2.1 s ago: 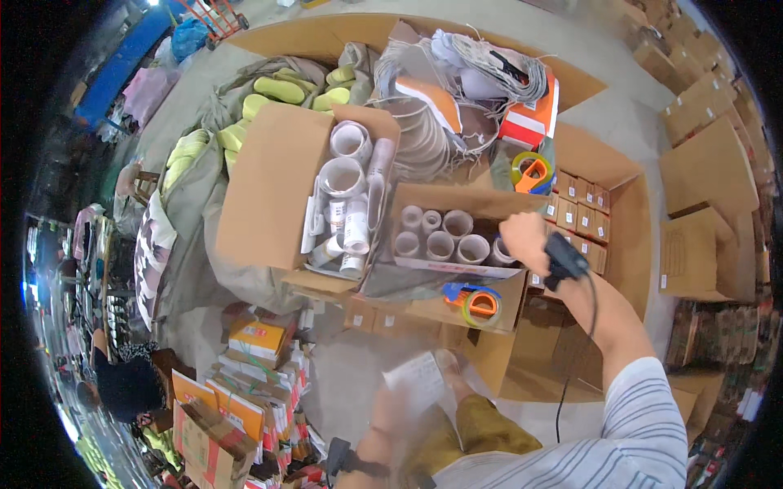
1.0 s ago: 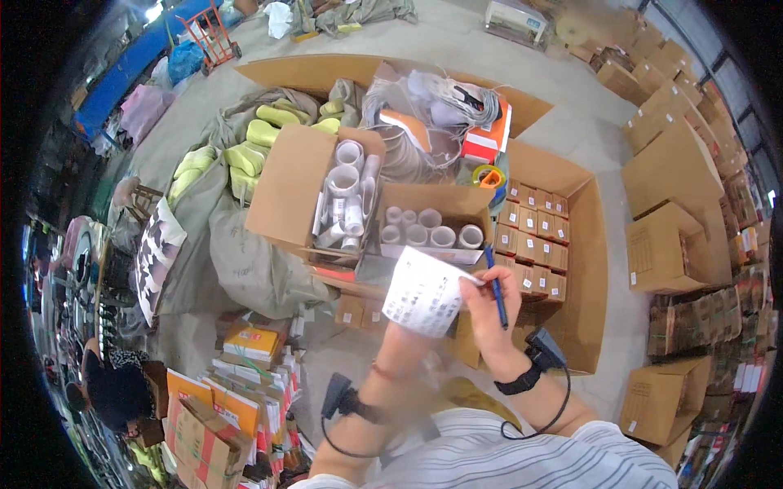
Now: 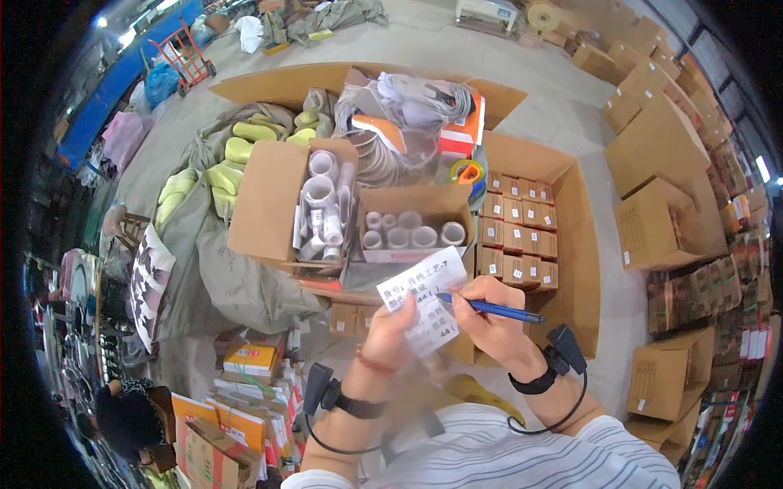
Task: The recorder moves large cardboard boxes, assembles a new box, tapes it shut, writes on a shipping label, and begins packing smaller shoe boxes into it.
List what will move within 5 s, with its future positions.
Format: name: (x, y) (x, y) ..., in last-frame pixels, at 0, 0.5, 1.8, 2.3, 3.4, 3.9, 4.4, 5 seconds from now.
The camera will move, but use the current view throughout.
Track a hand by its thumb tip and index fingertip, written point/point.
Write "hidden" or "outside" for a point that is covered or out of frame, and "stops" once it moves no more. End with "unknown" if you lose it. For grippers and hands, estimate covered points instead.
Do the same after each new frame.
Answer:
blue pen: (492, 308) (498, 308) (425, 334) hidden hidden hidden hidden hidden
white label sheet: (425, 300) (430, 295) (363, 372) (366, 359) (641, 443) (663, 361) (701, 293) (644, 190)
white printed sticker label: hidden hidden hidden hidden hidden (682, 406) (691, 335) (691, 205)
left hand: (409, 296)/(432, 282) (415, 289)/(437, 277) (353, 368)/(342, 357) (365, 371)/(353, 356) (635, 433)/(635, 422) (662, 361)/(664, 356) (697, 299)/(699, 295) (648, 196)/(641, 189)
right hand: (457, 303)/(463, 304) (464, 300)/(467, 301) (415, 331)/(419, 336) (388, 338)/(387, 338) (640, 460)/(644, 458) (680, 418)/(679, 418) (692, 344)/(691, 345) (694, 209)/(693, 210)

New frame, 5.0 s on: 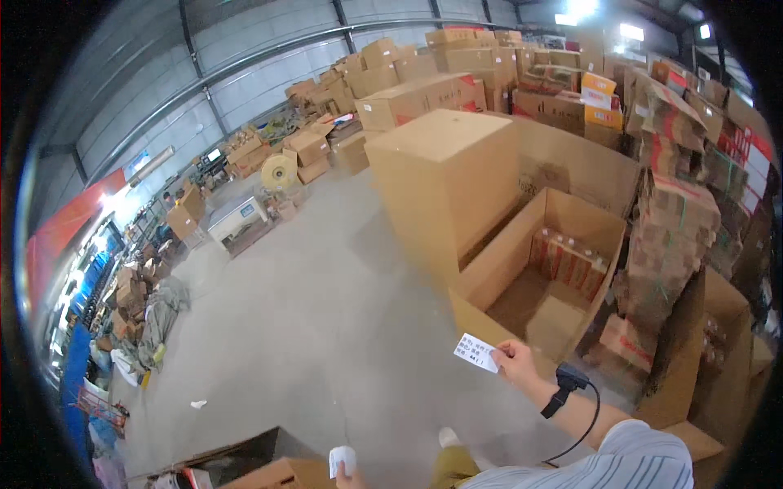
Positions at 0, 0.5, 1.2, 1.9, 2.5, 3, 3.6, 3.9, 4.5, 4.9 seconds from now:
white label sheet: (343, 461) (359, 217) (428, 138) (252, 260) (334, 226) hidden hidden hidden hidden hidden
white printed sticker label: (478, 353) (445, 176) (439, 162) hidden hidden hidden hidden hidden hidden hidden
white printed sticker label: hidden hidden hidden hidden hidden (420, 208) (438, 223) (416, 248) (409, 244) (434, 213)
large empty cardboard box: (443, 186) (443, 186) (441, 159) (348, 218) (315, 212) (356, 261) (365, 250) (366, 209) (369, 208) (385, 216)
left hand: (356, 462)/(345, 456) (373, 240)/(363, 221) (433, 155)/(429, 144) (263, 267)/(246, 259) (331, 232)/(328, 210) (381, 275)/(375, 267) (398, 255)/(397, 257) (356, 207)/(356, 209) (350, 200)/(351, 203) (398, 192)/(399, 194)
right hand: (494, 350)/(496, 347) (453, 178)/(456, 177) (450, 160)/(471, 153) (324, 276)/(317, 279) (337, 225)/(336, 226) (430, 208)/(427, 208) (443, 220)/(446, 222) (420, 246)/(427, 249) (408, 248)/(406, 242) (440, 261)/(442, 261)

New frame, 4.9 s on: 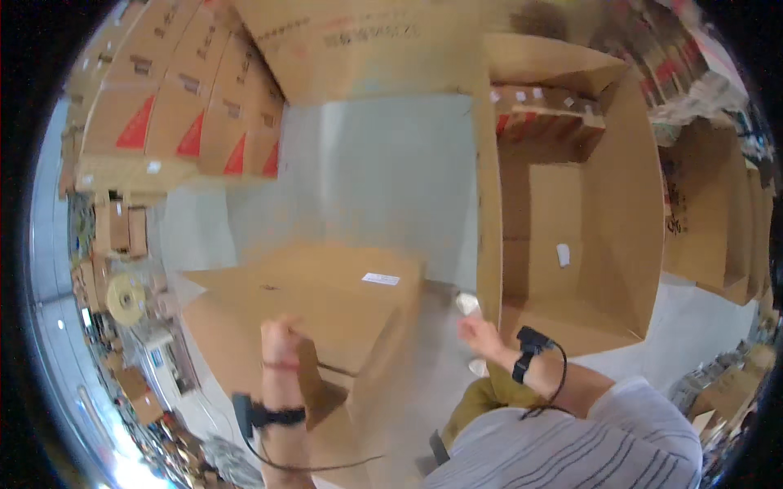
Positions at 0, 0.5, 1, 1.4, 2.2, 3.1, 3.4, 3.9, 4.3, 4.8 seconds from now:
white printed sticker label: (380, 279) (419, 196) hidden hidden hidden hidden hidden hidden hidden hidden
large empty cardboard box: (312, 342) (340, 201) (358, 206) (358, 206) hidden hidden hidden hidden hidden hidden
left hand: (292, 318)/(297, 317) (299, 218)/(310, 202) (392, 419)/(388, 405) (512, 420)/(521, 401) (656, 436)/(662, 429) (690, 434)/(691, 431) (690, 436)/(691, 432) (687, 457)/(684, 459) (684, 463)/(684, 459) (698, 424)/(693, 421)
right hand: (463, 331)/(460, 321) (471, 338)/(469, 328) (476, 395)/(478, 387) (558, 426)/(555, 418) (643, 465)/(641, 461) (682, 456)/(681, 453) (690, 460)/(690, 457) (669, 478)/(668, 477) (676, 474)/(675, 474) (698, 448)/(698, 446)

